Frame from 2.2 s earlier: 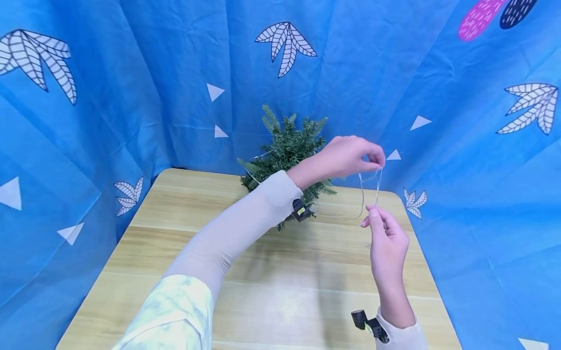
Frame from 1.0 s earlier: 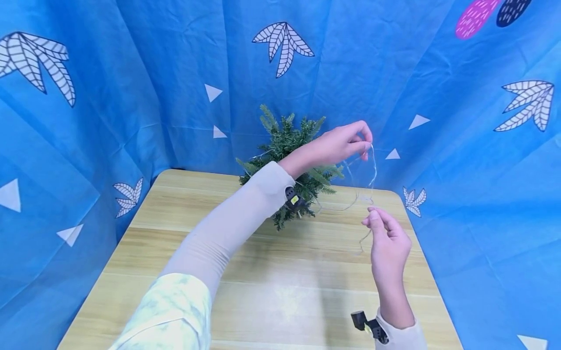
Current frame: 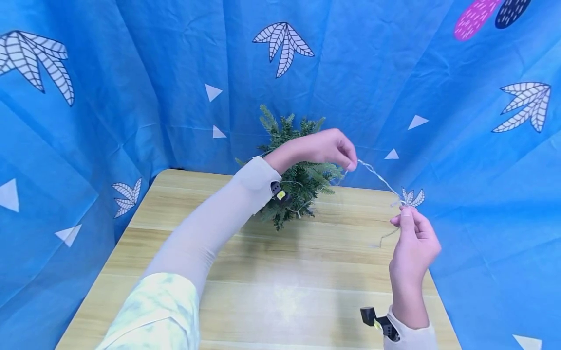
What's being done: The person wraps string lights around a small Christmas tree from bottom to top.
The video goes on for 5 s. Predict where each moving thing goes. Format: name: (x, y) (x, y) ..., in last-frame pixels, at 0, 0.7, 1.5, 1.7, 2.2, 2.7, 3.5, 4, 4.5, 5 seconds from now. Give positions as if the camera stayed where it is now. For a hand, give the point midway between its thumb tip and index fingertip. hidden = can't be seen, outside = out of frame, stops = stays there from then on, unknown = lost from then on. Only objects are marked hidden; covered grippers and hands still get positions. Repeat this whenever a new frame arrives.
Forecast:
white string lights: (346, 173) (356, 177) (350, 162) (348, 161) (340, 161) (334, 164) (325, 147) stops
left hand: (351, 169) (370, 110) (362, 77) (370, 69) (333, 79) (321, 88) (301, 98) (300, 97) (300, 98) (296, 95)
right hand: (400, 208) (374, 216) (360, 217) (363, 215) (351, 205) (334, 199) (328, 181) (355, 165) (372, 165) (358, 162)

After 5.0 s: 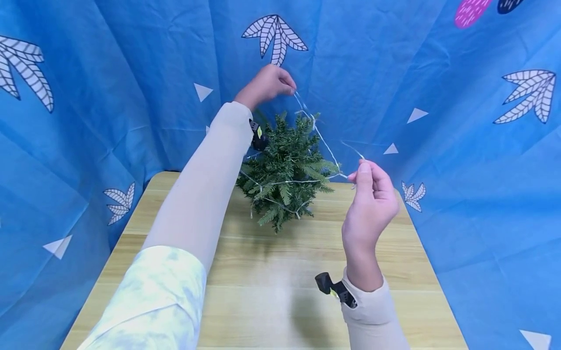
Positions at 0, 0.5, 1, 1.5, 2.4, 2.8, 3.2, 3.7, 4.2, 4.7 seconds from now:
white string lights: (322, 144) (305, 143) (296, 146) (293, 160) (287, 160) (285, 164) (288, 163) (284, 163) stops
left hand: (291, 91) (278, 93) (270, 90) (261, 92) (256, 108) (257, 113) (256, 114) (238, 123) (242, 148) (255, 151)
right hand: (358, 161) (308, 155) (271, 144) (231, 148) (229, 179) (261, 197) (275, 209) (280, 203) (290, 194) (294, 189)

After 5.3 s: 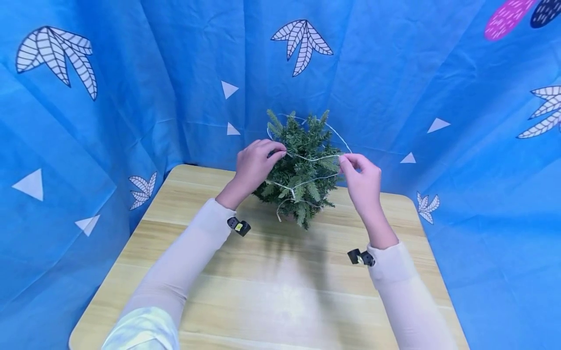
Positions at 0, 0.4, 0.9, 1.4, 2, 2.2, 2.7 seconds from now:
left hand: (282, 151) (284, 151) (287, 149) (293, 146) (296, 144) stops
right hand: (337, 157) (332, 142) (325, 121) (323, 111) (315, 110) (311, 119) (316, 134)

